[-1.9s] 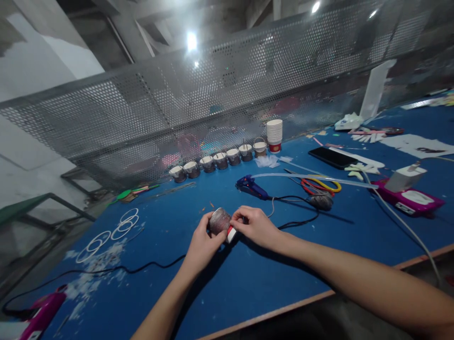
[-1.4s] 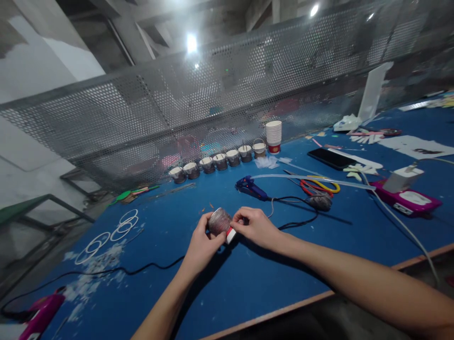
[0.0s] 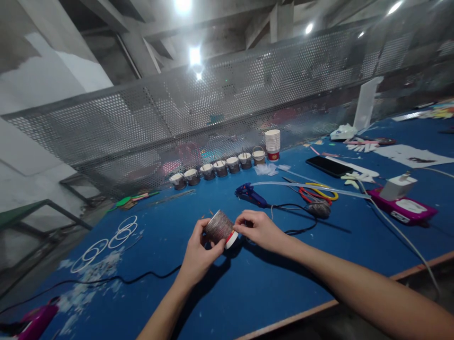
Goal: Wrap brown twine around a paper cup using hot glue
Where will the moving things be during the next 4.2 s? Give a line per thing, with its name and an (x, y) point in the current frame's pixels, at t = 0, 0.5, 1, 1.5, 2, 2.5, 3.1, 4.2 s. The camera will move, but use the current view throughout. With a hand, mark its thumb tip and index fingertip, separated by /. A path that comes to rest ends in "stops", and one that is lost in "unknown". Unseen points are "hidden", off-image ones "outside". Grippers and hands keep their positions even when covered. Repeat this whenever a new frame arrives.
twine-wrapped paper cup: (221, 229) (221, 229) (222, 233) (222, 231) (224, 225) (221, 227) (220, 228) (212, 221)
left hand: (223, 239)/(216, 226) (216, 235)/(213, 229) (213, 228)/(210, 237) (210, 231)/(208, 240) (221, 236)/(219, 217) (223, 237)/(218, 224) (225, 238)/(219, 226) (214, 232)/(206, 227)
right hand: (235, 228)/(236, 233) (235, 227)/(236, 232) (234, 228)/(236, 234) (229, 229)/(235, 230) (232, 230)/(238, 227) (233, 228)/(235, 232) (233, 233)/(234, 239) (255, 210)/(263, 220)

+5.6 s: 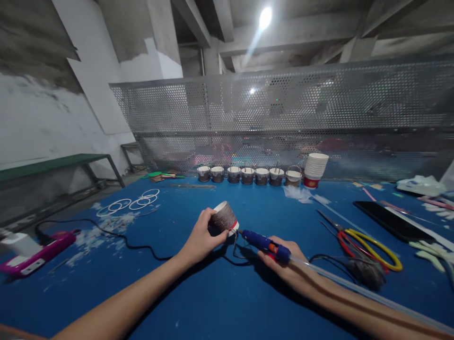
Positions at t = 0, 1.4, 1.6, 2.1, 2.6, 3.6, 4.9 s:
blue hot glue gun: (265, 246) (265, 250) (267, 246) (265, 252) (264, 253) (261, 255) (273, 230)
left hand: (225, 230)/(220, 222) (226, 236)/(220, 227) (225, 237)/(220, 228) (225, 238)/(220, 227) (224, 237)/(218, 228) (224, 234)/(219, 228) (223, 235)/(212, 227)
right hand: (260, 252)/(265, 257) (259, 255)/(263, 261) (261, 253)/(269, 263) (258, 257)/(266, 266) (259, 259)/(264, 266) (256, 260)/(263, 268) (264, 236)/(276, 253)

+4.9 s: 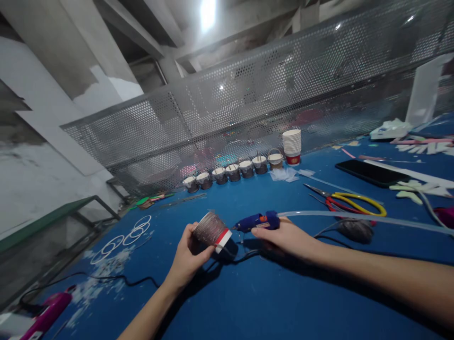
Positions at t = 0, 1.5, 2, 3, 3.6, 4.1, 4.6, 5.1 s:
twine-wrapped paper cup: (214, 231) (223, 247) (227, 252) (226, 252) (231, 252) (231, 255) stops
blue hot glue gun: (258, 223) (270, 214) stops
left hand: (213, 243)/(202, 239) (228, 260)/(217, 254) (230, 266)/(221, 258) (228, 267)/(219, 258) (232, 270)/(229, 265) (235, 269)/(225, 267) (235, 270)/(225, 269) (233, 274)/(224, 269)
right hand: (252, 231)/(267, 243) (238, 261)/(240, 261) (244, 255)/(247, 265) (246, 261)/(246, 268) (248, 266)/(248, 272) (248, 269)/(248, 279) (250, 269)/(250, 278) (248, 265)/(250, 272)

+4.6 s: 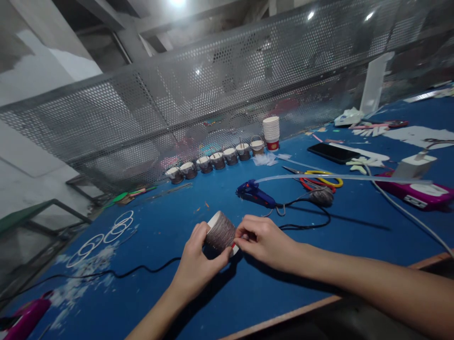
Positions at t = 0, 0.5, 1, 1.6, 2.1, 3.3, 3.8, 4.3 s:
twine-wrapped paper cup: (221, 232) (221, 232) (219, 233) (222, 230) (216, 228) (202, 217) (205, 218) (202, 219)
blue hot glue gun: (254, 193) (254, 193) (254, 193) (254, 193) (254, 193) (249, 194) (250, 192) (243, 217)
left hand: (226, 243)/(216, 244) (224, 246)/(216, 244) (222, 245)/(215, 239) (221, 239)/(222, 235) (216, 241)/(217, 242) (207, 226)/(202, 216) stops
right hand: (238, 240)/(239, 246) (237, 237)/(239, 241) (235, 239)/(238, 231) (233, 239)/(236, 245) (241, 238)/(233, 243) (260, 208)/(267, 212) (247, 198)/(248, 196) (239, 226)/(248, 226)

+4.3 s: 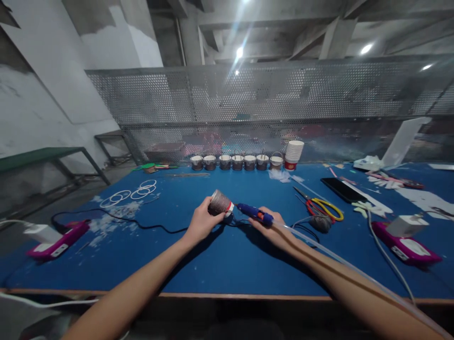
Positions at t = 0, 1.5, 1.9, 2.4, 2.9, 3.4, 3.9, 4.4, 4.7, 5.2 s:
blue hot glue gun: (255, 213) (248, 225) (248, 225) (252, 220) (253, 219) (251, 223) (254, 218) (257, 213) (257, 214) (261, 210)
right hand: (251, 219)/(256, 222) (246, 230)/(249, 230) (247, 230)/(249, 230) (249, 226)/(252, 228) (249, 223)/(255, 227) (247, 228)/(252, 232) (249, 222)/(257, 229) (251, 220)/(260, 227) (251, 221)/(260, 228) (255, 215)/(261, 227)

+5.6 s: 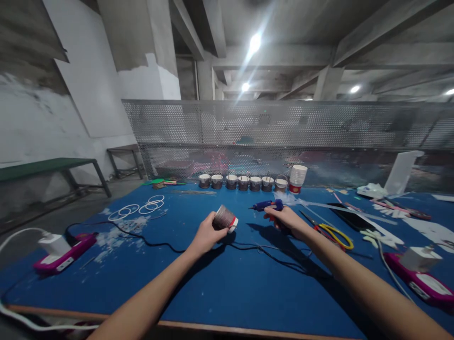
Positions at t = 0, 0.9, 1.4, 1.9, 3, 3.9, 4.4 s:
twine-wrapped paper cup: (226, 219) (228, 221) (235, 229) (238, 234) stops
blue hot glue gun: (270, 207) (264, 214) stops
left hand: (229, 229)/(223, 225) (232, 231)/(226, 227) (241, 239)/(235, 229) (242, 246)/(240, 234) (241, 244)/(235, 239) (240, 243)/(239, 226) (243, 244)/(240, 233)
right hand: (264, 210)/(266, 220) (273, 222)/(275, 222) (246, 239)/(244, 240) (249, 240)/(249, 245) (251, 237)/(253, 243) (246, 247)/(248, 234) (248, 243)/(249, 237)

